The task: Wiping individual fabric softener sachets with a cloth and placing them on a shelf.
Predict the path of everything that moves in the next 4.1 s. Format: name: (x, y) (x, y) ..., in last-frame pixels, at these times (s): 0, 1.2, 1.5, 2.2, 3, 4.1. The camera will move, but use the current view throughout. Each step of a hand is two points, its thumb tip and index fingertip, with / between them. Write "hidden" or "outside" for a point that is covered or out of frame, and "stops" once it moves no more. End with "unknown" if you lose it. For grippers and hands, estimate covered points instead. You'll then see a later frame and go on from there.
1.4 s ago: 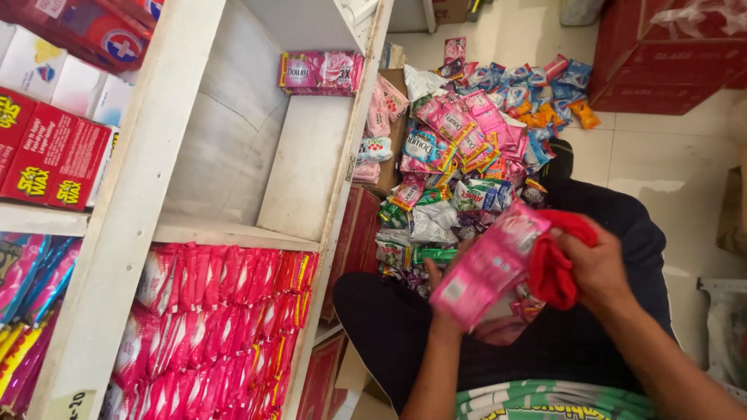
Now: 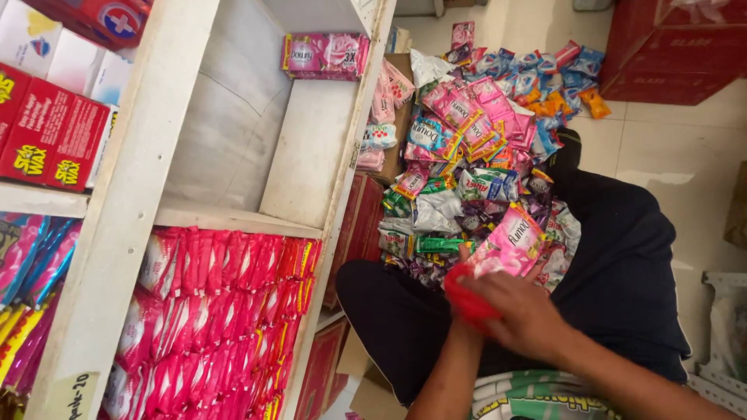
red cloth: (469, 297) (482, 292) (502, 264) (475, 277) (498, 243) (506, 256)
pink Downy sachet: (502, 254) (480, 263) (480, 262) (473, 265) (475, 271) (478, 287)
left hand: (458, 253)/(508, 261) (456, 254)/(499, 243) (448, 252)/(497, 242) (433, 258)/(484, 245) (435, 263)/(477, 242) (445, 261)/(495, 250)
right hand: (487, 318)/(466, 277) (499, 318)/(477, 274) (508, 294)/(498, 252) (487, 299)/(477, 257) (504, 269)/(496, 227) (500, 280)/(506, 235)

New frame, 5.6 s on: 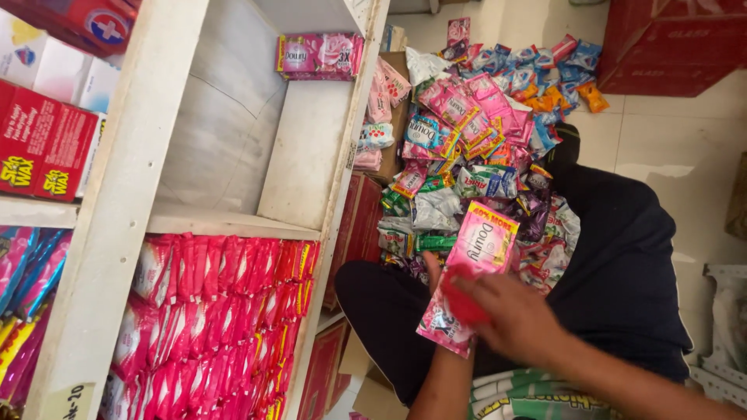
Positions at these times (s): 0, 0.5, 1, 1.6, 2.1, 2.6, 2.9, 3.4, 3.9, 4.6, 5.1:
red cloth: (463, 297) (468, 308) (464, 316) (522, 275) (522, 276) (515, 273) (518, 268) (542, 258) (550, 238) (497, 252) (496, 261)
pink Downy sachet: (469, 276) (464, 262) (472, 258) (482, 271) (486, 277) (484, 284) (479, 279) (485, 280) (522, 258) (473, 244) (472, 244)
left hand: (423, 252)/(487, 237) (420, 252)/(478, 226) (424, 248)/(479, 224) (473, 246)/(502, 232) (489, 257)/(501, 231) (486, 263)/(502, 236) (480, 261)/(495, 231) (491, 268)/(502, 236) (506, 289)/(514, 264) (444, 252)/(478, 224) (464, 255)/(486, 229)
right hand: (477, 324)/(461, 276) (477, 334)/(463, 286) (477, 342)/(453, 302) (516, 256)/(518, 236) (515, 252)/(516, 232) (503, 254)/(513, 228) (508, 250)/(513, 227) (542, 223)/(528, 224) (542, 226)/(534, 197) (504, 269)/(493, 226) (503, 276)/(503, 231)

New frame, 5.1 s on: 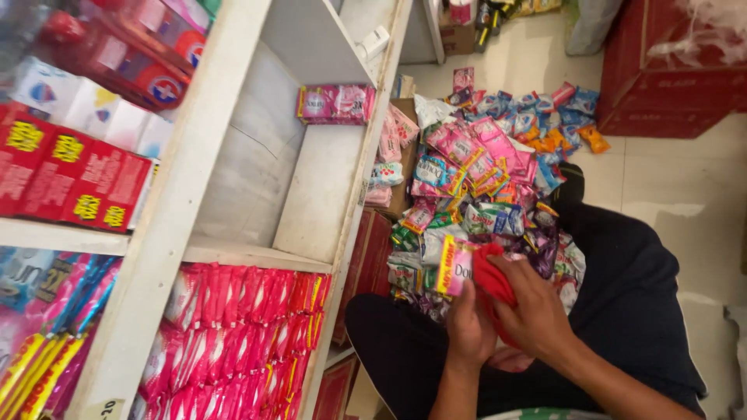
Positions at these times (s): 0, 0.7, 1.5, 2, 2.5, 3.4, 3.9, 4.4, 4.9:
red cloth: (494, 286) (532, 333) (491, 295) (455, 198) (404, 131) (389, 136) (376, 138) (380, 142) (391, 148)
pink Downy sachet: (470, 270) (455, 277) (401, 232) (370, 153) (354, 91) (339, 86) (336, 87) (344, 89) (341, 92)
left hand: (463, 280)/(483, 256) (417, 278)/(439, 248) (357, 239)/(383, 213) (335, 168)/(342, 161) (320, 114)/(314, 110) (327, 103)/(316, 105) (333, 106)/(310, 112) (346, 119)/(321, 115) (348, 122)/(323, 114)
right hand: (501, 301)/(499, 257) (504, 309)/(494, 275) (473, 266)/(468, 261) (432, 172)/(436, 182) (384, 100)/(387, 110) (368, 110)/(382, 104) (365, 128)/(372, 101) (372, 124)/(372, 98) (370, 133)/(361, 113)

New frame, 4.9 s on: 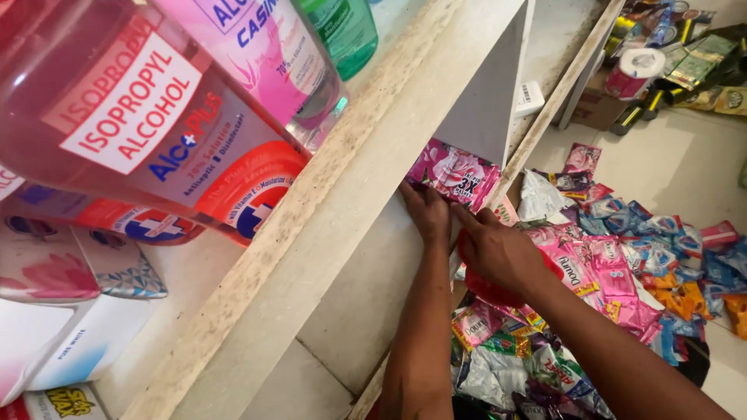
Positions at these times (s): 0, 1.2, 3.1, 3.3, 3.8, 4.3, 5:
red cloth: (486, 278) (472, 283) outside outside outside outside outside
pink Downy sachet: (448, 171) (443, 169) (413, 162) stops
left hand: (429, 189)/(400, 165) (436, 175)/(393, 164) unknown
right hand: (463, 242)/(459, 204) (469, 262)/(471, 209) outside outside outside outside outside

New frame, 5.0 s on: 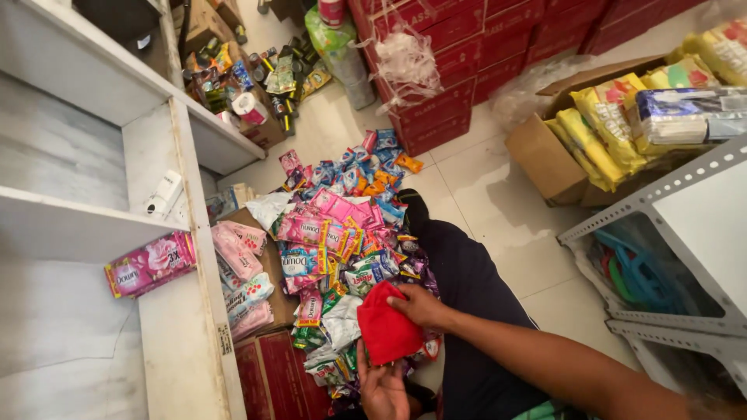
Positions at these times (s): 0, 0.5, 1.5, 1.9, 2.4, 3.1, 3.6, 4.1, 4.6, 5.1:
red cloth: (388, 324) (405, 345) (409, 343) (406, 327) (395, 332) (395, 335) (380, 317) (382, 361) (357, 384) (358, 389)
pink Downy sachet: (303, 230) (303, 230) (303, 230) (303, 230) (303, 230) (299, 256) (330, 363) (347, 392) (365, 366) (373, 361)
left hand: (377, 364)/(360, 339) (375, 351)/(385, 337) (383, 344)/(401, 333) (357, 312)/(366, 310) (327, 246)/(313, 256) (315, 258)/(296, 262) (332, 367)/(337, 348) (351, 381)/(348, 351) (362, 368)/(375, 346) (367, 368)/(382, 350)
right hand: (387, 301)/(383, 301) (385, 318)/(389, 323) (391, 339)/(388, 334) (398, 324)/(393, 306) (400, 331)/(388, 315) (396, 338)/(382, 318) (381, 316)/(374, 288) (377, 368)/(368, 342) (388, 391)/(356, 371) (380, 400)/(360, 378)

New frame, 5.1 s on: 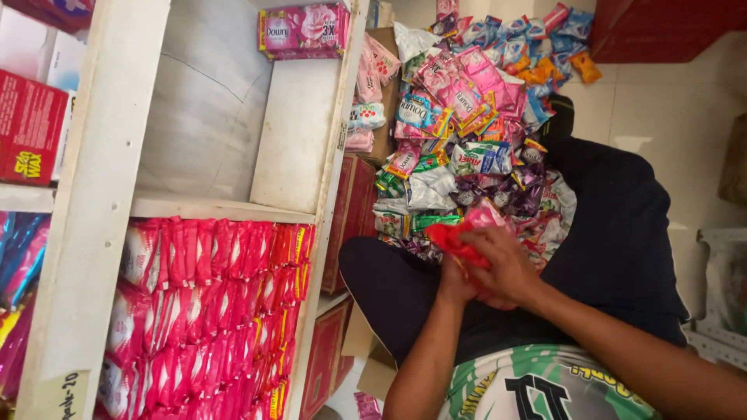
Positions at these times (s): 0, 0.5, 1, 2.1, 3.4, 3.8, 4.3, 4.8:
red cloth: (455, 244) (459, 246) (462, 247) (459, 250) (465, 229) (464, 243) (489, 210) (437, 236)
pink Downy sachet: (480, 230) (484, 227) (487, 228) (484, 227) (480, 219) (483, 224) (466, 253) (437, 259)
left hand: (455, 235)/(479, 228) (452, 234)/(482, 226) (459, 235)/(485, 229) (455, 232)/(489, 229) (445, 233)/(486, 217) (444, 241)/(477, 221) (444, 247)/(467, 225) (414, 246)/(445, 228)
right hand: (471, 264)/(463, 236) (474, 257)/(460, 234) (474, 261)/(461, 234) (468, 265)/(463, 237) (484, 262)/(478, 226) (484, 279)/(475, 246) (499, 240)/(493, 203) (460, 267)/(445, 234)

